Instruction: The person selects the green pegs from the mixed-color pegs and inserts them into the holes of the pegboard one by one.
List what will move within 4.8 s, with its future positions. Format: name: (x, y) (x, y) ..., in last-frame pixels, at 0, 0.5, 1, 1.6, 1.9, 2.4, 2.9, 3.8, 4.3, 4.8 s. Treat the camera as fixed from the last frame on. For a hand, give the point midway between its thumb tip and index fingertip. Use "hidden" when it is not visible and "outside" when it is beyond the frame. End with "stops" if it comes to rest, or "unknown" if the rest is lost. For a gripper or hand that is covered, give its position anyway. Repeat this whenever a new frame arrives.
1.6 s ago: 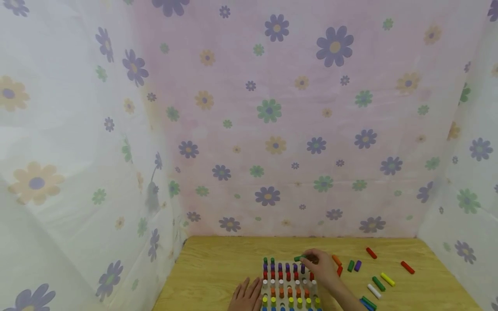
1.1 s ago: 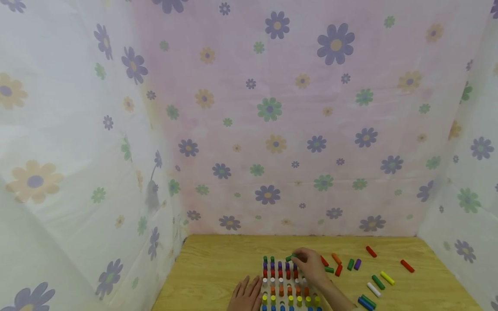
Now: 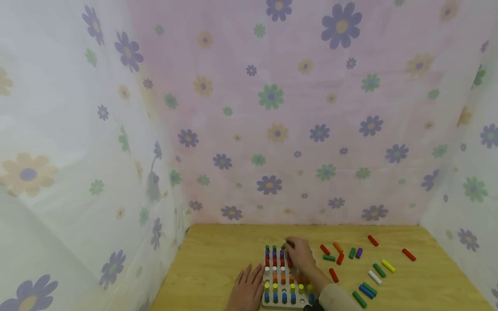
right hand: (279, 241) (277, 245) (276, 247) (276, 246) (276, 247) (274, 247) (275, 247) (302, 250) (323, 255) (326, 257)

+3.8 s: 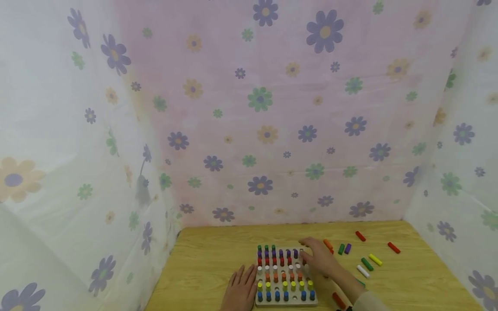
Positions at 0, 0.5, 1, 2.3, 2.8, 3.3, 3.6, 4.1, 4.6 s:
green peg: (320, 255) (320, 255) (320, 255) (318, 254) (316, 247) (314, 241) (311, 242) (300, 242) (290, 247)
right hand: (294, 248) (314, 252) (317, 254) (315, 259) (313, 251) (310, 242) (307, 241) (297, 241) (287, 245)

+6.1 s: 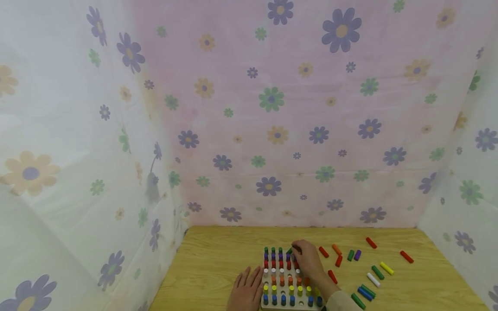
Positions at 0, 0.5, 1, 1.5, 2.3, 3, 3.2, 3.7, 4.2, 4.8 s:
right hand: (285, 248) (284, 248) (281, 250) (281, 250) (289, 246) (326, 250) (335, 251) (345, 255) (346, 256) (342, 258)

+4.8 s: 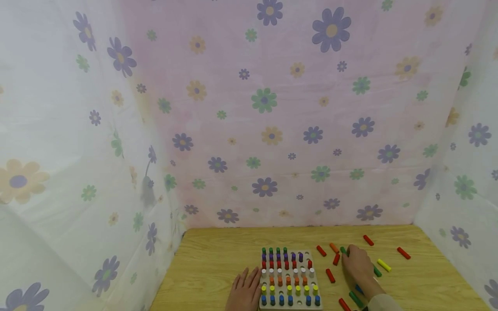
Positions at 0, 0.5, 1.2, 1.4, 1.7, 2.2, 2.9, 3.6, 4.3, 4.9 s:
green peg: (344, 251) (343, 251) (341, 245) (335, 246) (329, 249) (318, 252) (304, 249) (297, 249) (294, 250) (293, 250)
right hand: (340, 257) (340, 258) (336, 251) (332, 250) (326, 252) (314, 253) (300, 249) (291, 245) (287, 248) (285, 248)

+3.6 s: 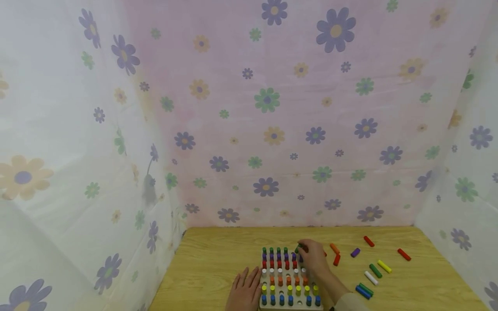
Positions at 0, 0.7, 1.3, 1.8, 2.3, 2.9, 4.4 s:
right hand: (292, 245) (288, 248) (286, 248) (285, 248) (294, 251) (315, 252) (371, 270)

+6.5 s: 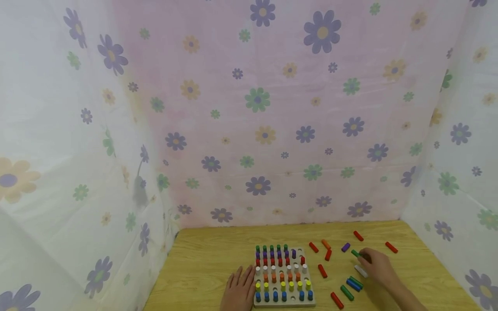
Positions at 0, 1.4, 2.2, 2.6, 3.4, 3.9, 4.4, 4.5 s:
green peg: (356, 255) (312, 246) (299, 247) (295, 248) stops
right hand: (353, 258) (307, 247) (295, 245) (291, 246) (289, 245) stops

